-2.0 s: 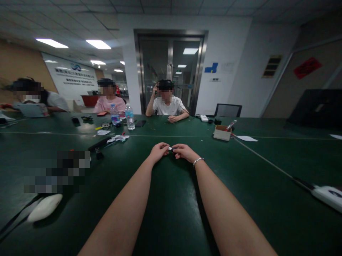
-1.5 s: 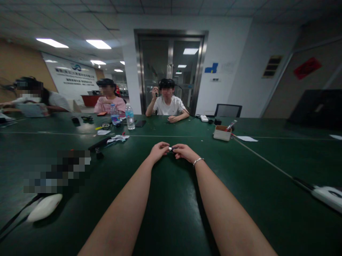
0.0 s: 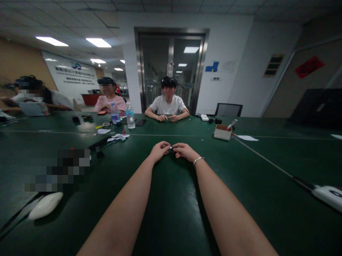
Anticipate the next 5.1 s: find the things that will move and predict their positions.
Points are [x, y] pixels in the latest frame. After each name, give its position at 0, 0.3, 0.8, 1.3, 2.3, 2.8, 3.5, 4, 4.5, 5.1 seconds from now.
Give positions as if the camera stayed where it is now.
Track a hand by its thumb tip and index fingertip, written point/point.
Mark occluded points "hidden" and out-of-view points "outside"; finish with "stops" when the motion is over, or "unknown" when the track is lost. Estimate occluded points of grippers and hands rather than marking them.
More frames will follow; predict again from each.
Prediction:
left hand: [171, 146]/[170, 146] [171, 148]/[171, 146] [171, 148]/[171, 146] [171, 147]/[170, 146] [170, 146]/[168, 149] [167, 141]/[166, 151] [167, 141]/[166, 150] [171, 147]/[170, 147] [170, 145]/[169, 144] [171, 146]/[169, 149]

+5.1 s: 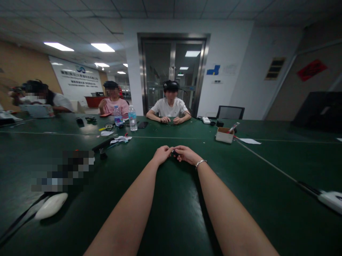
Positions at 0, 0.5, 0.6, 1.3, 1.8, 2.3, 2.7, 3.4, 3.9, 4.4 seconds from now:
right hand: [175, 150]/[174, 150] [174, 151]/[175, 151] [174, 151]/[174, 151] [174, 151]/[174, 151] [174, 151]/[174, 151] [174, 150]/[174, 151] [175, 149]/[176, 146] stops

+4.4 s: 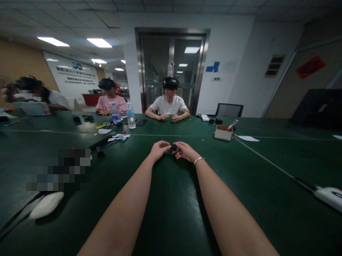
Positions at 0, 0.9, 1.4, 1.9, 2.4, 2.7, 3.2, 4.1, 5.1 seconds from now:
left hand: [172, 147]/[170, 145] [170, 145]/[169, 147] [170, 142]/[169, 149] [170, 146]/[169, 144] [170, 146]/[169, 147] [170, 146]/[168, 145] [170, 145]/[166, 149] [169, 146]/[171, 144] [166, 142]/[164, 149]
right hand: [174, 146]/[174, 143] [173, 152]/[171, 147] [172, 152]/[171, 147] [172, 153]/[171, 148] [172, 152]/[172, 148] [172, 152]/[172, 148] [170, 153]/[170, 149] stops

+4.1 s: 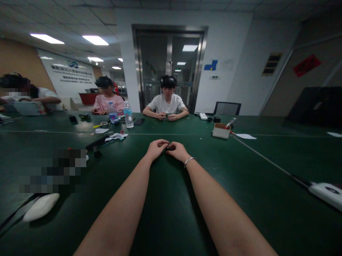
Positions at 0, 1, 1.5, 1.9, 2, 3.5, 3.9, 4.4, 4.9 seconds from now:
small black plastic part: [170, 147] [170, 147] [187, 146] [232, 152] [235, 153] [239, 152] stops
small black plastic part: [97, 154] [97, 154] [97, 154] [97, 154] [97, 154] [99, 153] [160, 145] [164, 145] [168, 146]
left hand: [167, 144]/[169, 143] [164, 141]/[162, 148] [160, 137]/[160, 144] [162, 139]/[162, 144] [163, 139]/[162, 144] [109, 146]/[103, 146] [166, 149]/[163, 148] [170, 148]/[168, 143] [168, 145]/[167, 142]
right hand: [167, 152]/[168, 149] [167, 152]/[168, 148] [186, 148]/[189, 146] unknown

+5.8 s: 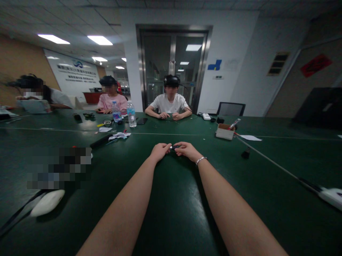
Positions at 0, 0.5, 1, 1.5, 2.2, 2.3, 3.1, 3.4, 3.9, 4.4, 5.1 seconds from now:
left hand: [171, 144]/[169, 151] [171, 146]/[172, 144] [172, 147]/[171, 148] [170, 144]/[169, 146] [168, 142]/[169, 147] [167, 142]/[168, 149] [168, 140]/[168, 149] [172, 146]/[172, 145] stops
right hand: [174, 150]/[174, 145] [175, 145]/[176, 149] [175, 148]/[175, 147] [173, 146]/[175, 144] [172, 147]/[174, 143] [172, 147]/[173, 143] [172, 144]/[174, 145] [176, 143]/[178, 147] [175, 144]/[177, 147] stops

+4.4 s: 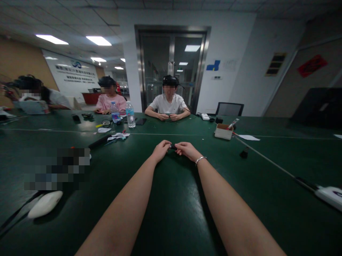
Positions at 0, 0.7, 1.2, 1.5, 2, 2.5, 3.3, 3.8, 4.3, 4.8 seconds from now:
right hand: [174, 145]/[175, 147] [174, 146]/[175, 147] [174, 146]/[174, 147] [174, 146]/[174, 147] [174, 145]/[175, 147] [175, 144]/[175, 142] [176, 143]/[175, 142] [174, 148]/[176, 135] [175, 143]/[175, 140] [175, 144]/[177, 137]

